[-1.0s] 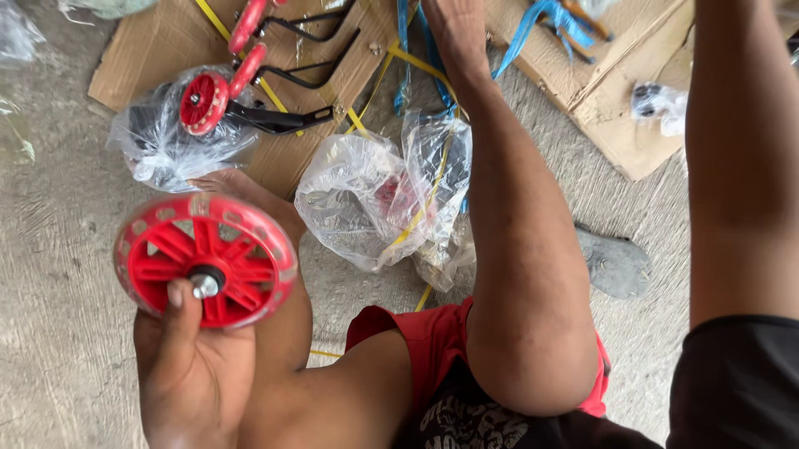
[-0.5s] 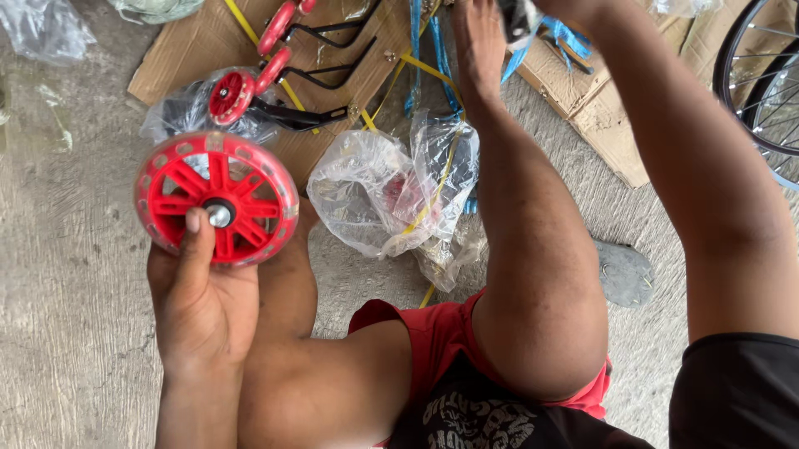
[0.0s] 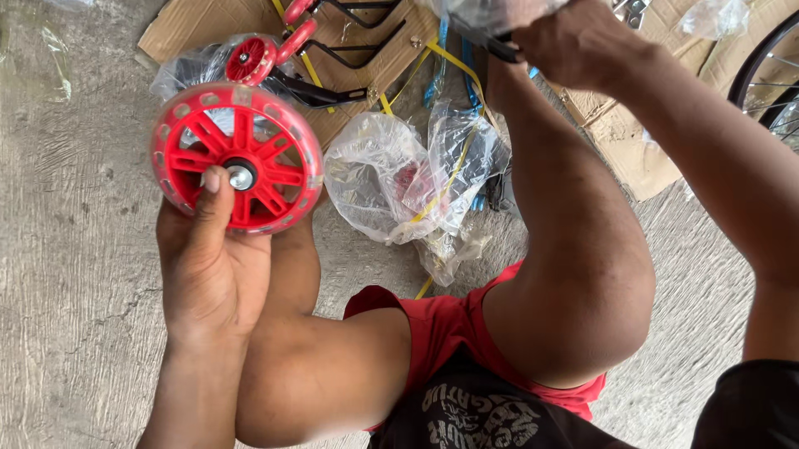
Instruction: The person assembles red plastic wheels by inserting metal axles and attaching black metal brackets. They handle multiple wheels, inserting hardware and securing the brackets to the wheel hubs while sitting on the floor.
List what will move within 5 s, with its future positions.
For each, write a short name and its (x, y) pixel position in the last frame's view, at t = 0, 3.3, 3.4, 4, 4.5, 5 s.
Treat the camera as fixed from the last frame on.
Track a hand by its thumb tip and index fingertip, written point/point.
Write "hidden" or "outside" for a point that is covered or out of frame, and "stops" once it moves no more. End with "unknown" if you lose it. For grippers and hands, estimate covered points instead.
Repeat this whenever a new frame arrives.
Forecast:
red plastic training wheel: (237, 160) (271, 213) (264, 213) (273, 223) (293, 232) (263, 232)
black metal wheel bracket: (489, 40) (531, 84) (530, 82) hidden hidden (542, 116)
clear plastic bracket bag: (489, 12) (512, 70) (513, 68) (512, 58) (512, 72) (503, 102)
left hand: (213, 176)/(203, 131) (254, 236)/(251, 196) (248, 235)/(243, 191) (255, 246)/(253, 208) (276, 260)/(276, 219) (248, 254)/(245, 215)
right hand: (524, 43)/(532, 51) (524, 74)/(543, 66) (526, 77)/(550, 70) (505, 102)/(559, 73) (502, 130)/(523, 106) (521, 130)/(550, 113)

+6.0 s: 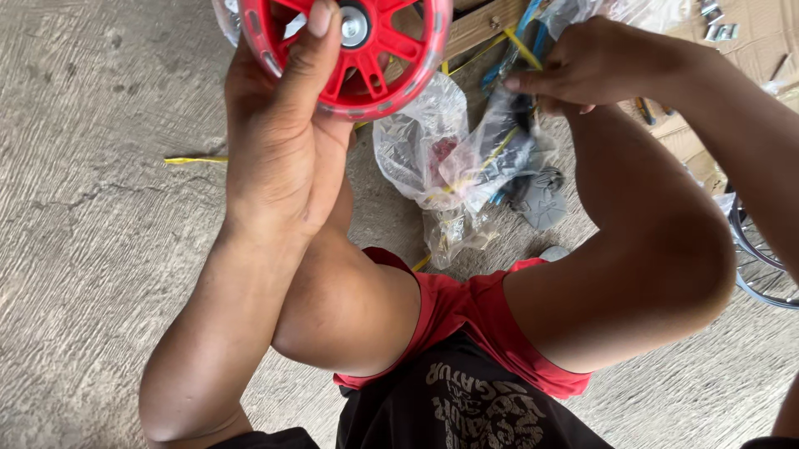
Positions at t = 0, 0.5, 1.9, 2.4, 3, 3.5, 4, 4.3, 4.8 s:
red plastic training wheel: (346, 30) (328, 50) (344, 38) (281, 70) (241, 33) outside outside outside outside
black metal wheel bracket: (522, 110) (510, 89) (494, 74) (519, 62) (520, 55) outside outside outside (515, 87)
left hand: (319, 28)/outside (299, 70)/(307, 35) (315, 55)/(319, 15) (251, 88)/(246, 26) (215, 35)/outside outside outside outside outside
right hand: (526, 87)/(569, 100) (546, 91)/(554, 78) (514, 80)/(522, 76) (489, 25)/(495, 64) (492, 19)/(509, 56) outside outside (644, 76)/(617, 45) (531, 194)/(529, 159)

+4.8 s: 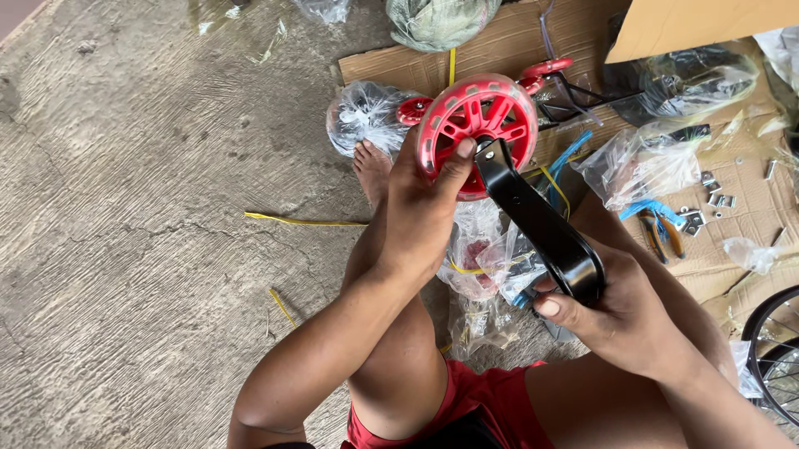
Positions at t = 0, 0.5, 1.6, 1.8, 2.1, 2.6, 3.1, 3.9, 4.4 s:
red plastic training wheel: (477, 136) (465, 152) (475, 169) (513, 178) (532, 186) (550, 191) (556, 192) (554, 192) (549, 193)
black metal wheel bracket: (539, 224) (479, 251) (412, 255) (449, 269) (470, 283) (493, 293) (500, 296) stops
small silver nut: hidden hidden hidden hidden (641, 209) (566, 220) (564, 218) (561, 217) (556, 215)
left hand: (465, 146)/(463, 117) (474, 187)/(455, 127) (458, 191)/(466, 148) (499, 202)/(507, 149) (520, 212)/(527, 163) (545, 218)/(548, 166) (549, 220)/(553, 177) (538, 221)/(548, 182) (534, 222)/(545, 180)
right hand: (546, 306)/(547, 280) (457, 342)/(471, 311) (619, 188)/(612, 205) (629, 187)/(611, 197) (651, 210)/(639, 197) (565, 233)/(583, 210) (567, 232)/(583, 212) (564, 232)/(571, 211) (560, 240)/(566, 215)

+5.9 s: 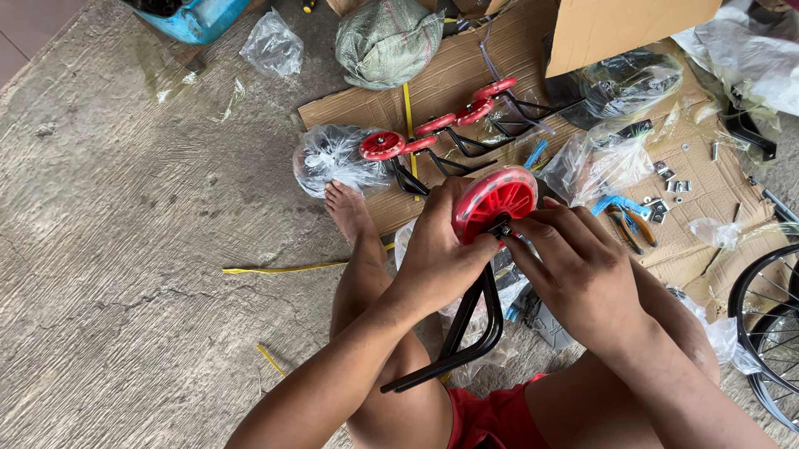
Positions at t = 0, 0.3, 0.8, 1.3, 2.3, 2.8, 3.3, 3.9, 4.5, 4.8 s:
red plastic training wheel: (496, 206) (495, 205) (496, 205) (499, 210) (502, 212) (501, 211) (501, 212) (504, 211) (508, 176) (505, 165)
black metal wheel bracket: (474, 318) (475, 317) (475, 325) (476, 328) (480, 331) (480, 330) (480, 332) (483, 332) (497, 294) (497, 276)
left hand: (489, 236)/(482, 202) (489, 236)/(484, 195) (486, 237)/(486, 193) (483, 239)/(488, 198) (487, 242)/(489, 197) (487, 241)/(489, 194) (483, 238)/(486, 193) (489, 237)/(488, 190) (504, 203)/(499, 170) (499, 190)/(494, 160)
right hand: (514, 251)/(515, 228) (508, 243)/(522, 223) (503, 242)/(526, 226) (507, 249)/(531, 227) (507, 253)/(529, 231) (506, 246)/(524, 231) (505, 252)/(527, 235) (505, 244)/(526, 236) (520, 223)/(535, 218) (504, 209)/(534, 215)

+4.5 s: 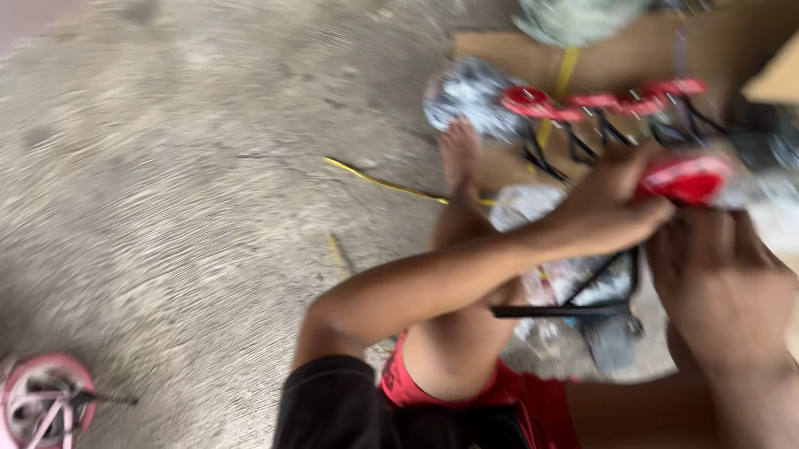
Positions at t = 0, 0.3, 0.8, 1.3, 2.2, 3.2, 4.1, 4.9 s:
red plastic training wheel: (684, 177) (681, 166) (641, 173) (641, 201) (651, 204) (648, 197) (651, 178) (563, 105)
black metal wheel bracket: (602, 289) (604, 272) hidden hidden (632, 269) (629, 263) (641, 258) (602, 195)
small silver nut: hidden hidden hidden hidden (696, 230) (686, 220) (682, 207) (578, 122)
left hand: (662, 204)/(674, 167) (660, 189)/(668, 157) (633, 195)/(639, 166) (648, 239)/(651, 187) (657, 233)/(649, 186) (652, 227)/(643, 178) (652, 203)/(647, 162) (570, 109)/(569, 83)
right hand: (669, 231)/(692, 232) (657, 210)/(689, 230) (654, 247)/(664, 233) (650, 269)/(683, 253) (677, 234)/(735, 225) (664, 223)/(715, 220) (668, 215)/(716, 204) (625, 259)/(628, 225)

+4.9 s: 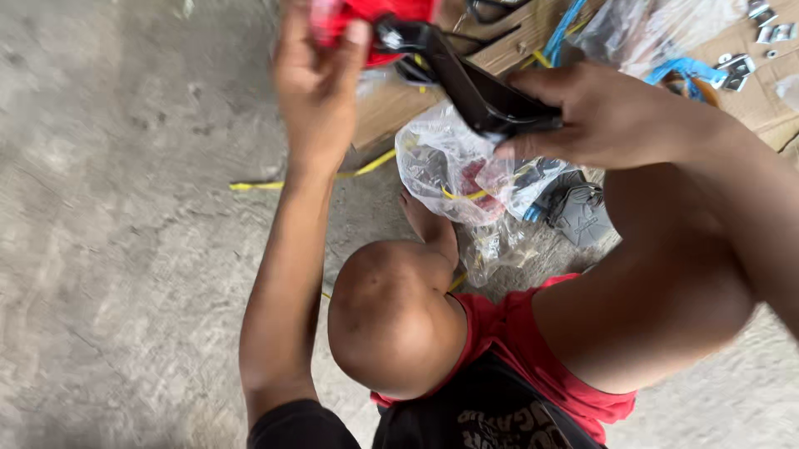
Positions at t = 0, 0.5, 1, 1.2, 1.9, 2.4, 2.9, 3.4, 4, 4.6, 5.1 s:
red plastic training wheel: (372, 22) (425, 6) (395, 22) stops
black metal wheel bracket: (474, 94) (490, 31) (448, 61) stops
left hand: (367, 33)/(350, 2) (403, 14)/outside (359, 78)/(347, 54) (370, 122)/(364, 99) (335, 203)/(328, 183) (331, 263)/(320, 249) (345, 254)/(337, 241) (346, 259)/(339, 247) (352, 261)/(346, 249) stops
right hand: (520, 156)/(513, 114) (493, 37)/(490, 19) (599, 37)/(603, 25) (576, 73)/(590, 55) outside (583, 61)/(589, 47) (566, 96)/(584, 51) (569, 92)/(569, 67) (567, 99)/(572, 71) (572, 89)/(578, 66) (570, 88)/(573, 71)

